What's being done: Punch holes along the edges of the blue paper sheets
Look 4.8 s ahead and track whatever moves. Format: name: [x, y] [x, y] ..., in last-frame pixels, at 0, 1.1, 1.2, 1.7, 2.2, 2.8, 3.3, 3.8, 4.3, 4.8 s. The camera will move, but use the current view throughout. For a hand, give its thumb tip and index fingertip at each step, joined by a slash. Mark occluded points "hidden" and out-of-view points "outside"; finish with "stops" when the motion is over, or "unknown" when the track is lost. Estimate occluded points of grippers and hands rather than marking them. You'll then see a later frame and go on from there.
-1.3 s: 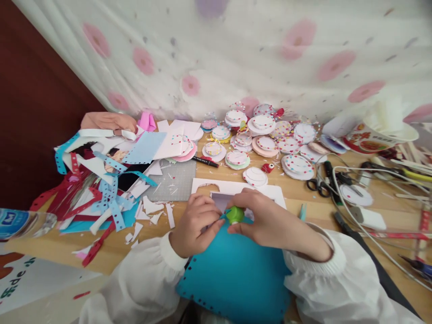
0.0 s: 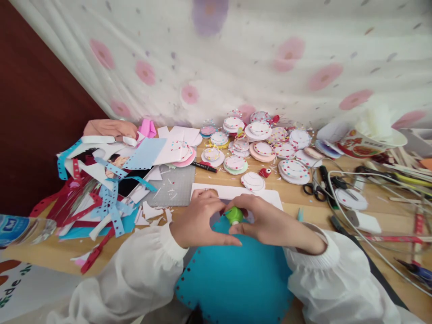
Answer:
small green hole punch: [234, 216] [236, 218] [235, 219] [233, 218] [237, 220] [242, 199] [239, 224] [235, 222] [230, 224] [231, 223]
left hand: [241, 245]/[227, 218] [229, 227]/[222, 219] [238, 245]/[227, 216] [241, 242]/[229, 221] [235, 240]/[229, 222] [219, 231]/[206, 236] [225, 230]/[217, 238] [223, 227]/[218, 235] [235, 251]/[224, 220] [240, 246]/[223, 228]
right hand: [231, 228]/[225, 216] [233, 228]/[229, 219] [233, 230]/[226, 219] [233, 226]/[227, 222] [236, 232]/[225, 216] [237, 204]/[239, 210] [240, 239]/[241, 226] [232, 237]/[232, 227] [229, 235]/[225, 225] [233, 232]/[231, 228]

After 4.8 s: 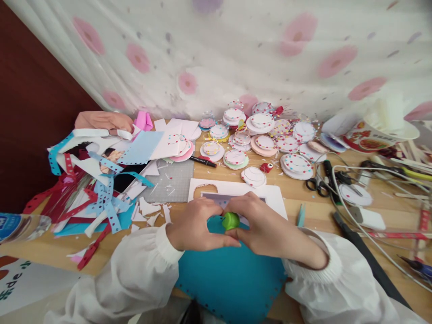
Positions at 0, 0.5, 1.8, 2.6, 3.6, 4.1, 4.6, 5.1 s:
blue paper sheet with punched edges: [230, 269] [229, 271] [227, 273] [231, 273] [236, 273] [242, 276] stops
small green hole punch: [230, 221] [233, 227] [227, 226] [229, 222] [236, 229] [241, 241] [241, 242] [244, 250]
left hand: [239, 245]/[222, 226] [226, 241]/[210, 235] [238, 257]/[220, 225] [233, 251]/[227, 217] [218, 217]/[219, 220] [218, 218]/[218, 214] [219, 226]/[224, 218] [214, 211]/[218, 206]
right hand: [232, 231]/[231, 227] [233, 243]/[233, 232] [230, 238]/[220, 227] [228, 236]/[222, 220] [236, 250]/[236, 232] [243, 267]/[240, 245] [244, 270]/[241, 247] [248, 280]/[244, 255]

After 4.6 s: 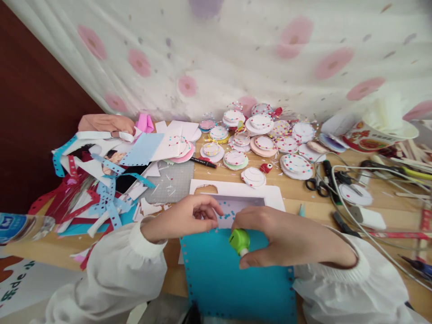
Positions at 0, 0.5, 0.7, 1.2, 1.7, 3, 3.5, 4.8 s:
blue paper sheet with punched edges: [239, 274] [241, 277] [241, 277] [235, 268] [236, 282] [216, 300] [225, 269] [249, 289]
small green hole punch: [240, 241] [242, 248] [242, 248] [240, 234] [229, 236] [184, 222] [209, 208] [218, 241]
left hand: [218, 226]/[223, 217] [214, 211]/[217, 206] [219, 210]/[219, 210] [216, 228]/[217, 231] [229, 240]/[238, 230] [188, 221]/[198, 203] [221, 211]/[223, 206] [229, 258]/[224, 229]
right hand: [242, 267]/[239, 246] [246, 278]/[242, 253] [246, 277]/[241, 252] [242, 260]/[236, 236] [226, 255]/[218, 233] [224, 230]/[241, 240] [223, 217]/[239, 225] [251, 238]/[244, 241]

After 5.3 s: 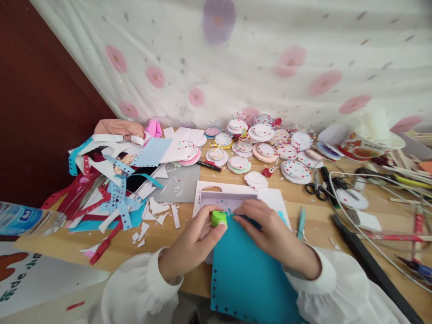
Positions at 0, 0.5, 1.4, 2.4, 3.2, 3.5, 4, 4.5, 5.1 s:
blue paper sheet with punched edges: [251, 265] [247, 247] [244, 242] [246, 243] [252, 247] [252, 251] [251, 251] [252, 243] [251, 243]
small green hole punch: [219, 219] [222, 208] [220, 207] [220, 207] [222, 211] [227, 213] [224, 208] [218, 202] [221, 204]
left hand: [224, 225]/[226, 213] [229, 213]/[228, 205] [226, 210]/[225, 202] [231, 212]/[225, 201] [234, 217]/[228, 208] [234, 220]/[233, 211] [236, 218]/[233, 205] [222, 199]/[226, 199] [226, 205]/[227, 201]
right hand: [236, 217]/[234, 221] [242, 207]/[239, 212] [237, 201]/[235, 205] [236, 203]/[233, 207] [231, 222]/[223, 196] [228, 228]/[220, 211] [244, 221]/[244, 221] [244, 207]/[249, 214] [245, 208]/[251, 216]

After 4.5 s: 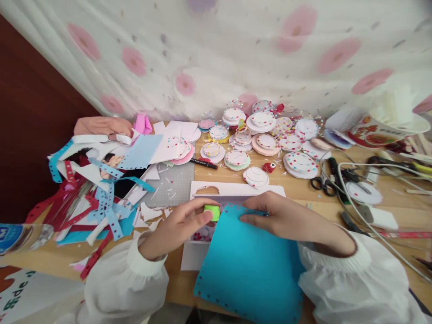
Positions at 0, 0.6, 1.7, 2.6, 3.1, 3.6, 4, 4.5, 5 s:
small green hole punch: [212, 213] [215, 215] [220, 220] [219, 222] [227, 223] [230, 226] [222, 220] [218, 212] [220, 214]
left hand: [216, 211]/[221, 207] [221, 218]/[222, 209] [233, 234]/[224, 220] [235, 230]/[220, 231] [236, 231]/[233, 224] [245, 241]/[238, 228] [228, 232]/[229, 207] [223, 214]/[227, 208] [229, 226]/[229, 208]
right hand: [242, 217]/[248, 223] [243, 217]/[250, 226] [242, 221]/[239, 227] [240, 222]/[243, 230] [231, 245]/[221, 222] [245, 240]/[240, 227] [249, 221]/[247, 219] [251, 218]/[256, 222] [251, 215]/[247, 216]

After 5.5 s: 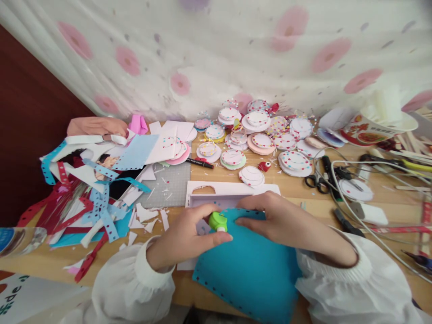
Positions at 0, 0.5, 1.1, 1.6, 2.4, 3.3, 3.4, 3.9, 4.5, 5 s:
blue paper sheet with punched edges: [248, 260] [247, 260] [246, 267] [245, 262] [227, 286] [221, 272] [221, 269] [214, 264] stops
small green hole punch: [217, 221] [217, 222] [225, 223] [216, 222] [202, 230] [235, 206] [239, 197] [220, 211] [217, 196] [213, 207]
left hand: [232, 236]/[225, 218] [231, 231]/[223, 216] [232, 231]/[233, 223] [228, 236]/[226, 216] [211, 253]/[212, 225] [211, 213]/[213, 203] [211, 212]/[212, 208] [206, 217]/[206, 212] [204, 216]/[204, 218] [206, 216]/[205, 218]
right hand: [240, 220]/[241, 224] [238, 219]/[236, 219] [228, 243]/[217, 217] [238, 215]/[242, 220] [242, 233]/[242, 211] [232, 213]/[236, 198] [231, 206]/[238, 190] [220, 223]/[210, 208] [216, 205]/[206, 188] [213, 211]/[208, 203]

